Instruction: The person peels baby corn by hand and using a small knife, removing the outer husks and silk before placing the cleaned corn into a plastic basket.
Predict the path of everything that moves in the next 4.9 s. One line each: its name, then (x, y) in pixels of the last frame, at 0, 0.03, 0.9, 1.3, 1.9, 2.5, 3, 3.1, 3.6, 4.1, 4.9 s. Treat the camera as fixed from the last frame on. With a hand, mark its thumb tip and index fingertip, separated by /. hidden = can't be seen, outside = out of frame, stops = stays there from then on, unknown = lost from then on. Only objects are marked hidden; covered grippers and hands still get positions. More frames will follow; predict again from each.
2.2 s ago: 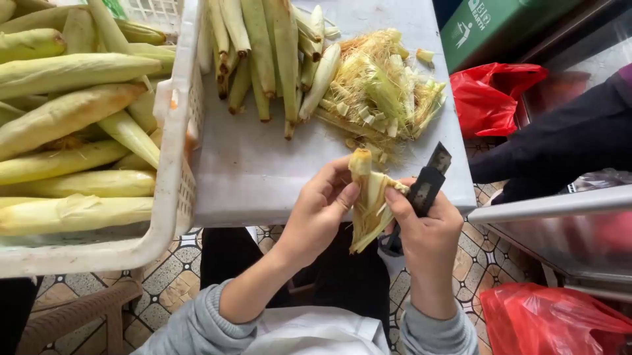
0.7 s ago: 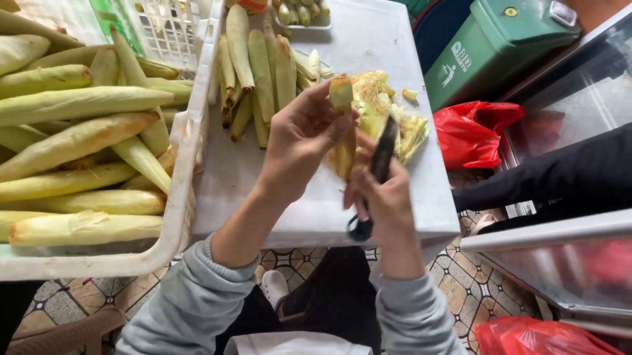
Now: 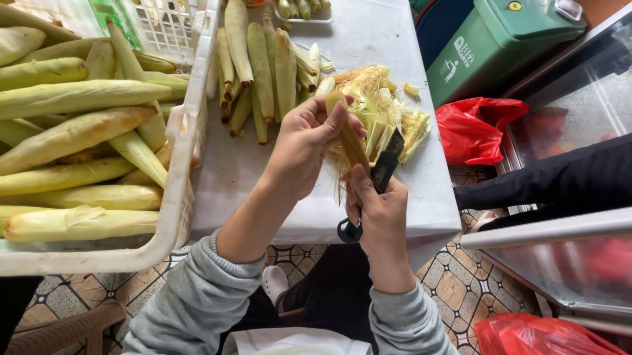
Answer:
baby corn cob: (347, 133) (346, 133) (351, 151) (312, 115) (333, 105) (362, 119) (329, 107) (342, 122) (355, 149) (350, 129) (362, 141)
black utility knife: (378, 179) (379, 179) (383, 203) (388, 218) (422, 136) (385, 159) (411, 144) (414, 136) (392, 163) (409, 154) (405, 149)
tuft of golden corn silk: (357, 162) (356, 162) (358, 182) (354, 187) (368, 111) stops
left hand: (343, 106)/(351, 99) (343, 107)/(351, 101) (350, 124)/(356, 118) (306, 96)/(314, 85) (330, 92)/(337, 78) (357, 113)/(354, 104) (327, 100)/(330, 78) (341, 118)/(348, 93) (363, 145)/(375, 129) (353, 113)/(368, 99) (359, 119)/(380, 112)
right hand: (358, 163)/(344, 181) (359, 165)/(344, 183) (359, 187)/(346, 202) (366, 211)/(351, 214) (377, 130)/(409, 92) (357, 133)/(352, 152) (391, 132)/(393, 108) (381, 130)/(394, 93) (355, 156)/(368, 176) (368, 157)/(369, 150) (373, 140)/(375, 159)

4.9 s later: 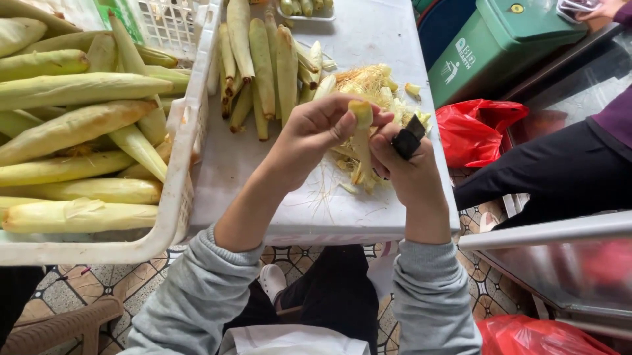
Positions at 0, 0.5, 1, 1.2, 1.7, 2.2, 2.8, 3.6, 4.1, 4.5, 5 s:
baby corn cob: (362, 136) (370, 118) (387, 144) (395, 140) (413, 128) (414, 140) (414, 136) (400, 132) (384, 128) (389, 125) (397, 123)
black utility knife: (405, 146) (421, 124) (443, 129) (457, 129) (466, 133) (470, 137) (476, 138) (442, 155) (431, 155) (434, 155) (445, 154)
left hand: (360, 113)/(381, 107) (366, 125)/(365, 109) (355, 121)/(359, 130) (352, 131)/(360, 112) (388, 147)/(379, 156) (384, 164)/(379, 171) (370, 145)/(372, 145) (357, 122)/(364, 130) (395, 139)/(388, 144) (405, 150)/(389, 139) (356, 107)/(359, 140)
right hand: (373, 137)/(375, 155) (385, 110)/(389, 96) (418, 118)/(413, 101) (433, 114)/(431, 98) (448, 114)/(442, 104) (447, 119)/(441, 111) (458, 118)/(451, 108) (424, 139)/(420, 131) (406, 136)/(403, 135) (413, 134)/(410, 135) (422, 134)/(419, 134)

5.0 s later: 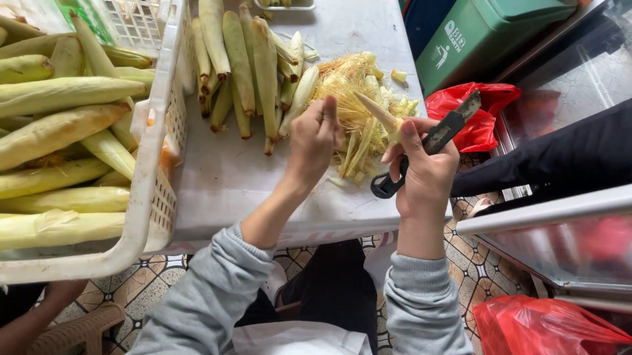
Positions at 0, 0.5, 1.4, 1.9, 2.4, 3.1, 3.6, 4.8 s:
baby corn cob: (380, 113) (378, 117) (309, 123) (309, 152) (322, 175) (277, 182) (275, 189) (272, 187)
black utility knife: (431, 142) (434, 125) (411, 94) (339, 136) (389, 173) (359, 193) (354, 211) (288, 202)
left hand: (337, 99)/(343, 134) (376, 128)/(369, 115) (304, 121)/(323, 124) (304, 164)/(308, 150) (310, 182)/(312, 167) (275, 188)/(277, 180) (273, 192)/(274, 193) (270, 189)/(272, 195)
right hand: (406, 123)/(403, 123) (394, 116)/(397, 111) (392, 79)/(385, 88) (321, 103)/(311, 137) (342, 181)/(343, 162) (352, 162)/(322, 195) (340, 190)/(343, 184) (291, 210)/(286, 194)

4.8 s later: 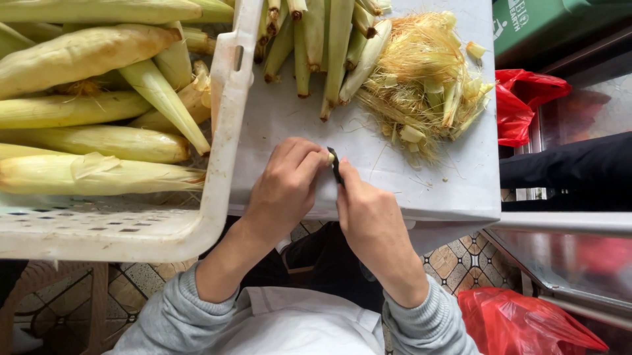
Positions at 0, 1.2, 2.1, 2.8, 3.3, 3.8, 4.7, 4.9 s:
baby corn cob: (327, 158) (326, 159) (334, 170) (421, 182) (427, 187) (420, 182) (430, 188) (429, 176)
black utility knife: (339, 176) (357, 183) (447, 142) (480, 183) (471, 198) (480, 204) (492, 214) (470, 230)
left hand: (324, 160)/(325, 166) (330, 164)/(327, 159) (334, 149)/(348, 133) (431, 165)/(415, 141) (434, 173)/(435, 156) (410, 161)/(416, 147) (424, 158)/(435, 147) (418, 146)/(433, 134)
right hand: (342, 186)/(338, 166) (356, 187)/(353, 164) (445, 108)/(439, 139) (430, 169)/(431, 164) (441, 182)/(433, 175) (439, 192)/(430, 183) (457, 189)/(456, 193) (429, 228)/(416, 219)

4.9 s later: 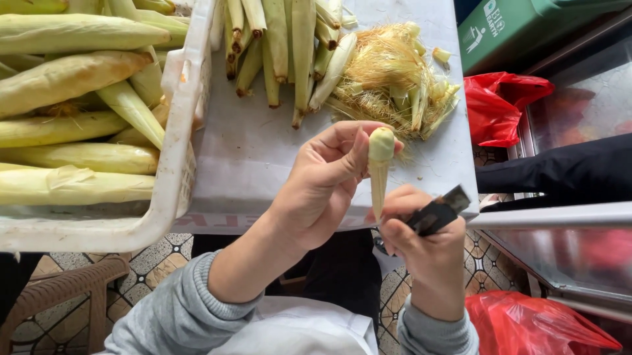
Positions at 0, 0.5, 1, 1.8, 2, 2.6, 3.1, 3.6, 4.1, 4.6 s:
baby corn cob: (379, 170) (391, 167) (522, 95) (464, 103) (474, 106) (473, 116) (478, 122) (478, 119) (478, 121) (483, 110)
black utility knife: (428, 219) (440, 186) (537, 131) (488, 130) (494, 133) (485, 142) (484, 146) (492, 148) (497, 146) (500, 145)
left hand: (364, 142)/(381, 132) (379, 137)/(396, 129) (402, 15)/outside (466, 80)/(458, 94) (458, 73)/(437, 95) (458, 93)/(451, 107) (478, 106)/(471, 105) (465, 97)/(459, 102) (455, 86)/(421, 116) (472, 122)/(471, 115)
right hand: (389, 220)/(380, 213) (403, 183)/(404, 156) (512, 102)/(508, 102) (459, 115)/(446, 113) (477, 119)/(465, 79) (479, 126)/(464, 81) (483, 131)/(479, 81) (480, 129)/(485, 77) (480, 136)/(491, 96) (468, 136)/(488, 97)

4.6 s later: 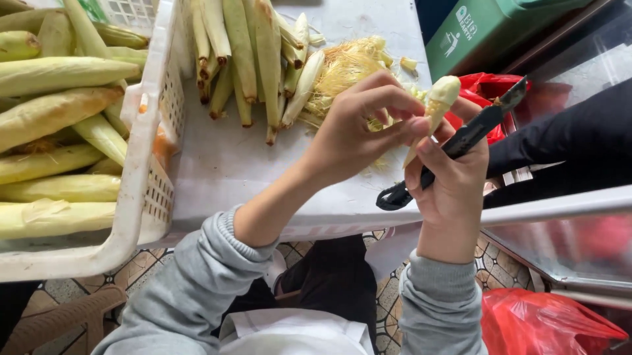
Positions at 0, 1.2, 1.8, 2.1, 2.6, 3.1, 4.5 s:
baby corn cob: (433, 114) (434, 126) (420, 133) (409, 129) (416, 134) (408, 124) (449, 157)
black utility knife: (455, 145) (450, 147) (478, 130) (464, 130) (465, 132) (455, 144) (487, 137)
left hand: (422, 126)/(422, 119) (422, 155)/(417, 147) (372, 156)/(373, 128) (399, 147)/(390, 145) (401, 150)/(395, 143) (389, 144)/(392, 148) (281, 14)/(370, 8)
right hand: (423, 140)/(441, 101) (439, 136)/(426, 117) (449, 120)/(449, 108) (427, 122)/(438, 118) (446, 117)/(445, 119) (408, 134)/(416, 133) (483, 124)/(451, 126)

